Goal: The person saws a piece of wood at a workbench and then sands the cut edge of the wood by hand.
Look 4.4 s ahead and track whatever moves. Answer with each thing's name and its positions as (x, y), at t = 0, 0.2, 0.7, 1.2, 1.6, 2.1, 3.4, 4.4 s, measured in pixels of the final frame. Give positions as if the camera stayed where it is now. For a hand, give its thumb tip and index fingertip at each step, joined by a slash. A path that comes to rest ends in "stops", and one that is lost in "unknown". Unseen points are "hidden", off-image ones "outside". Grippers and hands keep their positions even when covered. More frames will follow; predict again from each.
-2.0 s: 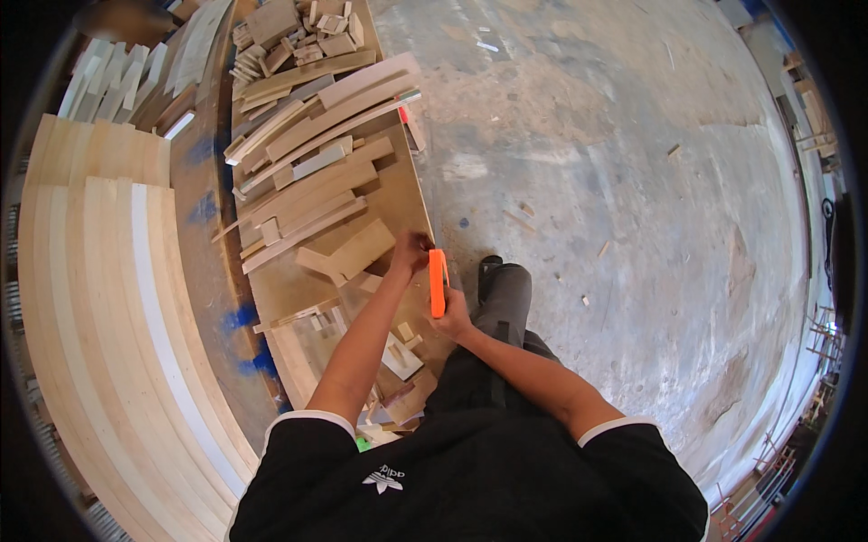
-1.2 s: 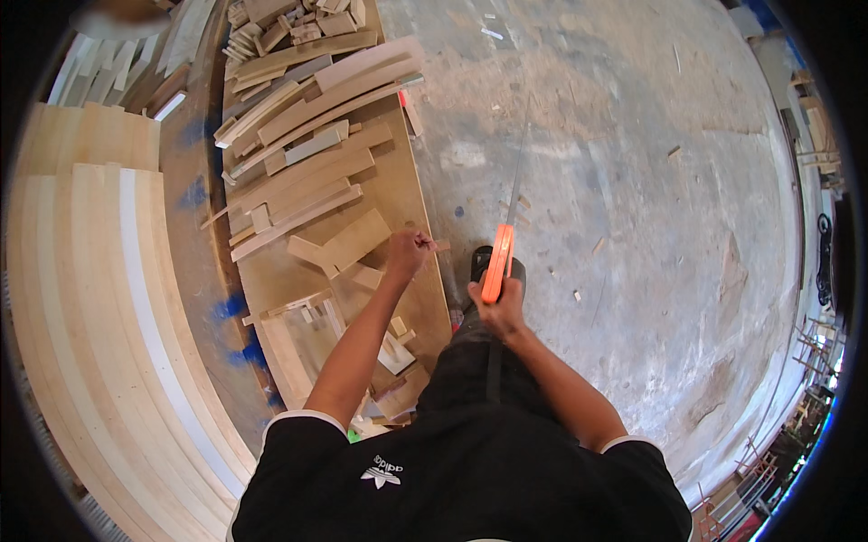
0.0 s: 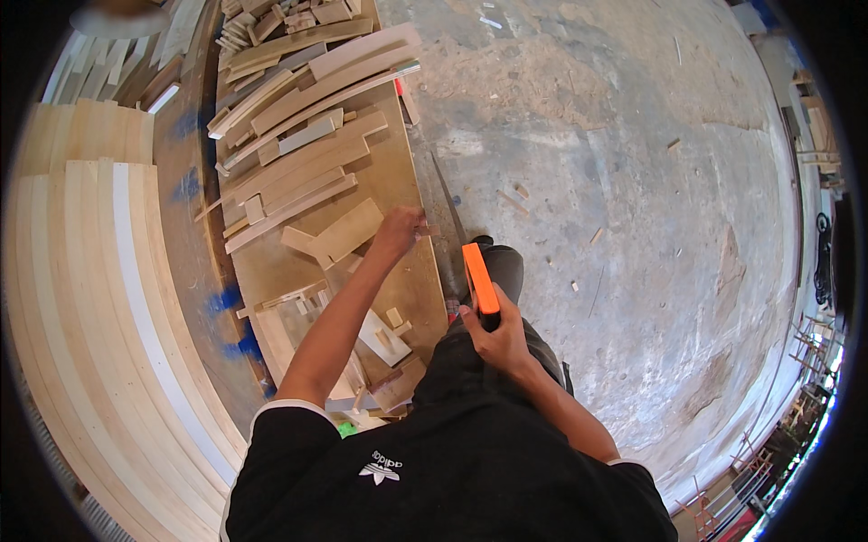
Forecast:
hand saw with orange handle: (468, 244) (475, 241) (469, 247) (449, 273) (446, 275) (429, 249) (434, 220) (428, 224)
right hand: (465, 308)/(474, 300) (471, 300)/(480, 293) (468, 314)/(477, 305) (451, 342)/(459, 334) (444, 350)/(454, 348) (421, 320)/(428, 296) (431, 275)/(438, 276) (420, 284)/(426, 271)

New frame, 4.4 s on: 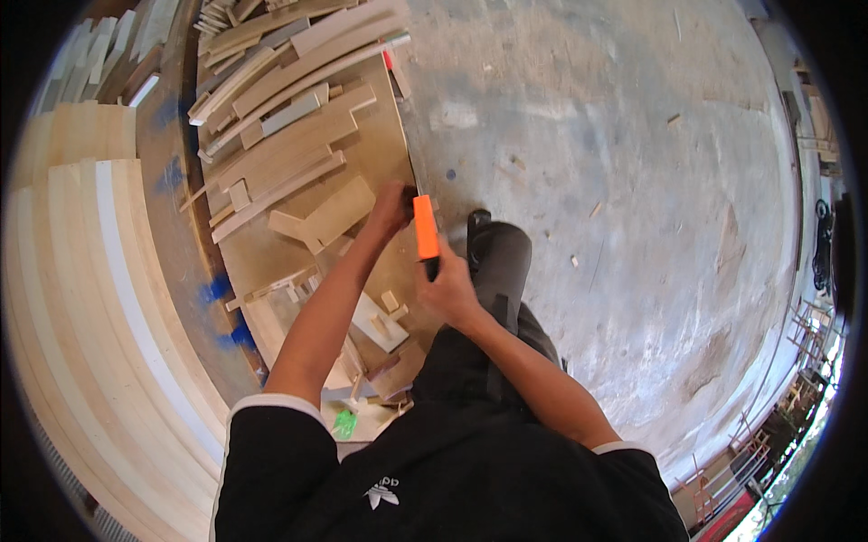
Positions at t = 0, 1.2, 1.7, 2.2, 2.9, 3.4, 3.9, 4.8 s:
hand saw with orange handle: (422, 202) (415, 205) (428, 191) (439, 239) (411, 194) (427, 203) (416, 188) (427, 187)
left hand: (417, 205)/(412, 205) (420, 196)/(412, 199) (425, 186)/(426, 182) (429, 200)/(423, 198) (412, 184)/(416, 185) (423, 201)/(419, 200) (410, 180)/(417, 181) (421, 210)/(422, 205)
right hand: (416, 266)/(421, 252) (410, 264)/(415, 251) (404, 181)/(408, 175) (436, 311)/(440, 300) (398, 191)/(400, 186) (423, 249)/(432, 239) (402, 188)/(403, 183) (409, 184)/(413, 179)

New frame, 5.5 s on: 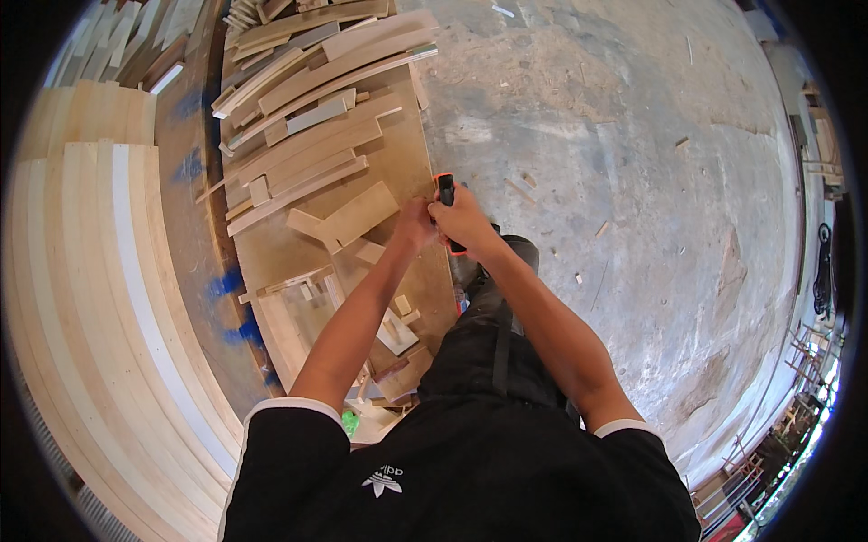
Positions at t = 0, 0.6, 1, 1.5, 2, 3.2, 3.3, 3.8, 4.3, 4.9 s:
hand saw with orange handle: (448, 206) (466, 189) (507, 195) (496, 236) (481, 227) (455, 228) (443, 207) (441, 194) (449, 199) (439, 199)
right hand: (431, 205)/(436, 200) (464, 182)/(474, 180) (516, 181)/(526, 180) (506, 251)/(514, 246) (482, 295)/(487, 286) (450, 297)/(456, 289) (437, 241)/(442, 236) (424, 189)/(427, 186) (438, 196)/(440, 196) (431, 204)/(434, 203)

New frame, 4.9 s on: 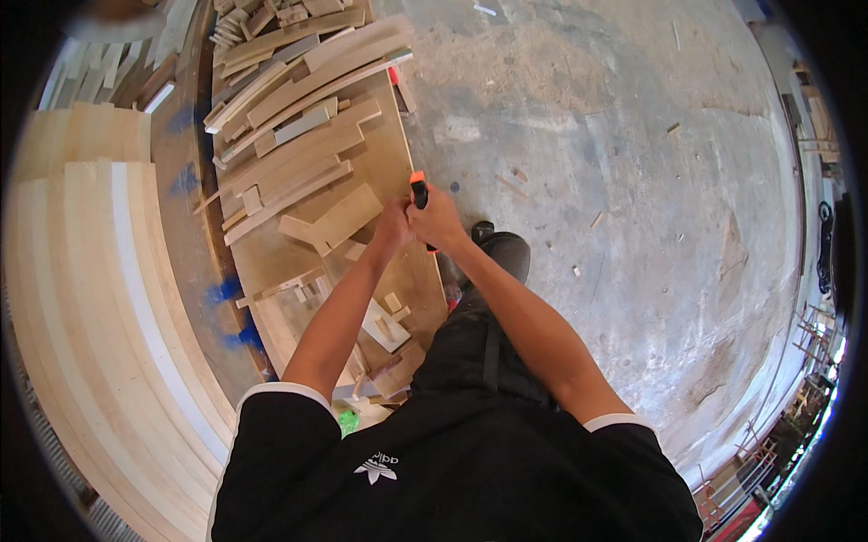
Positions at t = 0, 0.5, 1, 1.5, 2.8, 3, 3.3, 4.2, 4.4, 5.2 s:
hand saw with orange handle: (420, 198) (427, 236) (437, 209) (448, 198) (487, 228) (462, 241) (439, 254) (430, 249) (425, 195) (427, 202)
right hand: (412, 203)/(415, 202) (419, 286)/(423, 284) (424, 272)/(429, 278) (441, 163)/(447, 171) (472, 300)/(485, 268) (455, 320)/(471, 297) (438, 336)/(449, 318) (423, 332)/(436, 313) (420, 229)/(426, 225) (412, 180)/(415, 182)

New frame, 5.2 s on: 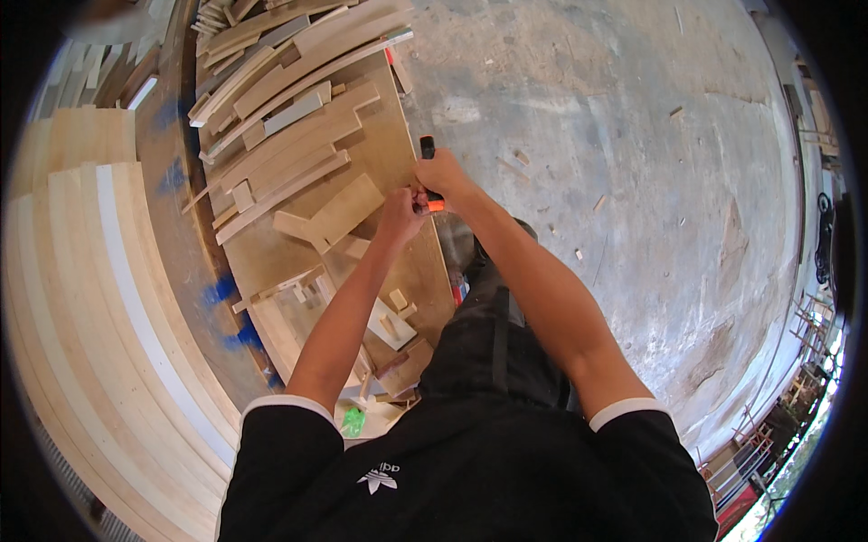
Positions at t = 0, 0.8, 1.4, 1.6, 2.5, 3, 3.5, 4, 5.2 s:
hand saw with orange handle: (433, 192) (435, 190) (476, 176) (483, 194) (507, 207) (540, 221) (571, 220) (539, 122) (489, 13)
small wood strip: hidden hidden (425, 205) (422, 215) (473, 255) (530, 295) (546, 271) (533, 180) (423, 116)
left hand: (423, 203)/(419, 202) (420, 205)/(417, 206) (420, 205)/(421, 203) (418, 216)/(419, 211) (467, 262)/(467, 250) (532, 302)/(531, 291) (548, 286)/(542, 261) (536, 189)/(537, 167) (442, 122)/(407, 103)
right hand: (417, 169)/(419, 171) (422, 184)/(424, 182) (462, 177)/(470, 176) (481, 210)/(488, 207) (498, 278)/(502, 256) (546, 302)/(546, 297) (570, 281)/(560, 258) (556, 174)/(552, 182) outside

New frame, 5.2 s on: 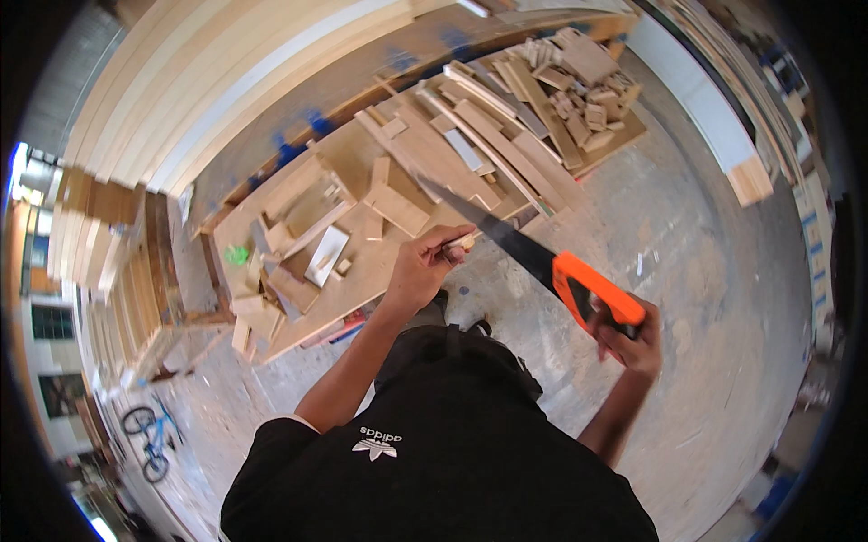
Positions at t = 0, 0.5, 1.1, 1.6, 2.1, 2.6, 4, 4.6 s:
hand saw with orange handle: (532, 256) (421, 200) (410, 184) (420, 190) (386, 185) (363, 177) stops
small wood strip: (461, 243) (396, 279) (325, 275) (333, 268) (331, 269) (349, 256) (329, 260) (314, 253)
small pale wood blocks: (331, 194) (331, 194) (331, 194) (331, 194) (331, 194) (331, 194) hidden (340, 246)
left hand: (460, 254)/(467, 231) (398, 286)/(397, 275) (335, 280)/(329, 271) (351, 278)/(350, 272) (351, 278)/(347, 269) (350, 268)/(344, 254) (333, 255)/(329, 253) (314, 254)/(317, 256)
right hand: (603, 329)/(596, 304) (483, 214)/(476, 199) (471, 194)/(467, 197) (473, 212)/(485, 219) (424, 212)/(439, 216) (357, 260)/(349, 247) (341, 205)/(338, 202) (340, 251)/(340, 234)

